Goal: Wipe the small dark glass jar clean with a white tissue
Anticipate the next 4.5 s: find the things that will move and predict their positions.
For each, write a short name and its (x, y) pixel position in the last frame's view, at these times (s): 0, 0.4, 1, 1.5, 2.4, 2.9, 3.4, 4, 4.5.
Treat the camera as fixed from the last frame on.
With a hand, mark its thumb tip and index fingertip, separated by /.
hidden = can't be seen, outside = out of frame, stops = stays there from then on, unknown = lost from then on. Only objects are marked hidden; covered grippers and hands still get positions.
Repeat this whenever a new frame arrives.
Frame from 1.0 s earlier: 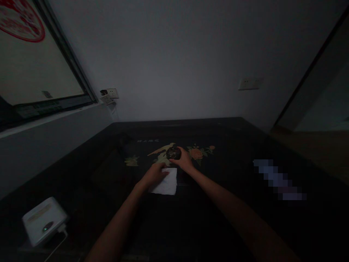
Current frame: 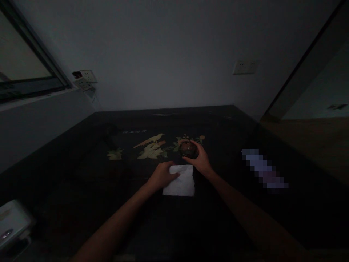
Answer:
small dark glass jar: (188, 151) (190, 148) (191, 162) (200, 162) (200, 159) (198, 160) (193, 162) (196, 161) (198, 161)
white tissue: (181, 180) (165, 159) (172, 161) (188, 164) (191, 161) (193, 166) (192, 170) (196, 172) (196, 174)
left hand: (178, 173)/(175, 171) (165, 153)/(161, 153) (178, 162)/(175, 159) (187, 178)/(185, 157) (186, 178)/(195, 165) (189, 183)/(197, 173) (192, 185)/(200, 173) (186, 181)/(197, 162) (188, 179)/(199, 165)
right hand: (184, 157)/(190, 141) (185, 154)/(193, 138) (192, 171)/(191, 154) (194, 176)/(197, 152) (210, 159)/(198, 146) (206, 156)/(196, 151) (200, 159)/(193, 152) stops

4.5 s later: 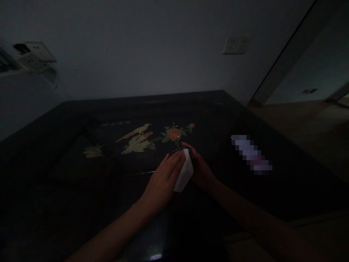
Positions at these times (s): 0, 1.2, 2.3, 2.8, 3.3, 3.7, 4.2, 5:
small dark glass jar: (187, 153) (183, 155) (182, 156) (183, 157) (179, 161) (180, 160) (186, 158) (182, 161)
left hand: (176, 174)/(188, 158) (176, 182)/(187, 165) (178, 181)/(185, 171) (176, 176)/(184, 167) (179, 181)/(187, 174) (176, 185)/(185, 179) (177, 177)/(186, 167) (181, 175)/(187, 180)
right hand: (192, 149)/(184, 144) (189, 150)/(182, 146) (187, 152)/(180, 147) (188, 152)/(181, 147) (187, 153)/(180, 148) (187, 153)/(180, 148) (192, 150)/(182, 147) (190, 152)/(179, 149)

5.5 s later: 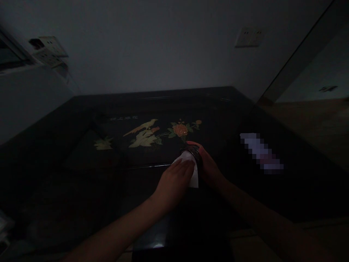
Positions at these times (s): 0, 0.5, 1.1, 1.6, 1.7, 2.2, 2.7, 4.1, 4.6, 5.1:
left hand: (186, 176)/(194, 165) (185, 175)/(194, 165) (192, 170)/(196, 174) (185, 178)/(195, 167) (185, 175)/(194, 165) (186, 173)/(194, 165) (191, 170)/(197, 169) (183, 177)/(195, 166) (191, 166)/(195, 172) (185, 180)/(195, 172)

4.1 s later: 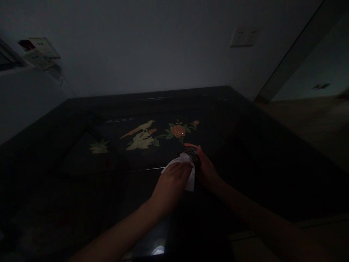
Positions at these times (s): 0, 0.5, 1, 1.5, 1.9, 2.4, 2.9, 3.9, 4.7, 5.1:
left hand: (181, 180)/(194, 168) (189, 169)/(193, 175) (183, 183)/(193, 174) (183, 177)/(189, 166) (182, 183)/(193, 172) (189, 179)/(195, 179) (182, 178)/(191, 168) (188, 180)/(192, 181) (184, 187)/(191, 179) (184, 178)/(189, 167)

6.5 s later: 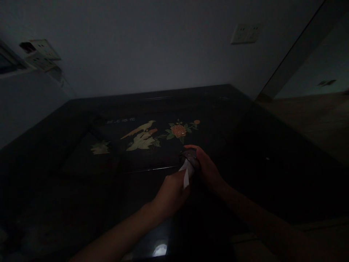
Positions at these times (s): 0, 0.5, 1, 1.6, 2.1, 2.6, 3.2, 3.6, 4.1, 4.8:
white tissue: (187, 172) (181, 165) (177, 163) (187, 171) (188, 172) (186, 170) (186, 168) (189, 172) (184, 168) (186, 169)
left hand: (188, 184)/(193, 182) (175, 178)/(189, 163) (184, 170)/(184, 177) (183, 186)/(193, 173) (185, 177)/(193, 169) (184, 179)/(192, 169) (191, 178)/(195, 178) (185, 185)/(193, 173) (183, 179)/(189, 165) (190, 174)/(194, 178)
right hand: (197, 148)/(185, 148) (190, 159)/(187, 142) (190, 158)/(184, 148) (196, 147)/(182, 156) (196, 145)/(181, 149) stops

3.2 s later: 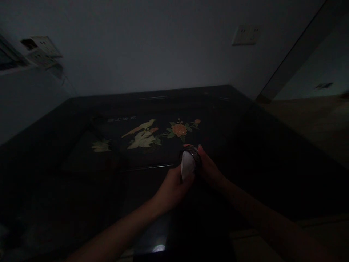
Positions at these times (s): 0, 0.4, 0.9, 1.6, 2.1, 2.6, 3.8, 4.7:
left hand: (193, 174)/(197, 175) (187, 182)/(194, 170) (184, 176)/(190, 163) (192, 171)/(196, 175) (191, 177)/(197, 179) (184, 175)/(191, 165) (190, 169)/(192, 165) (186, 177)/(192, 167)

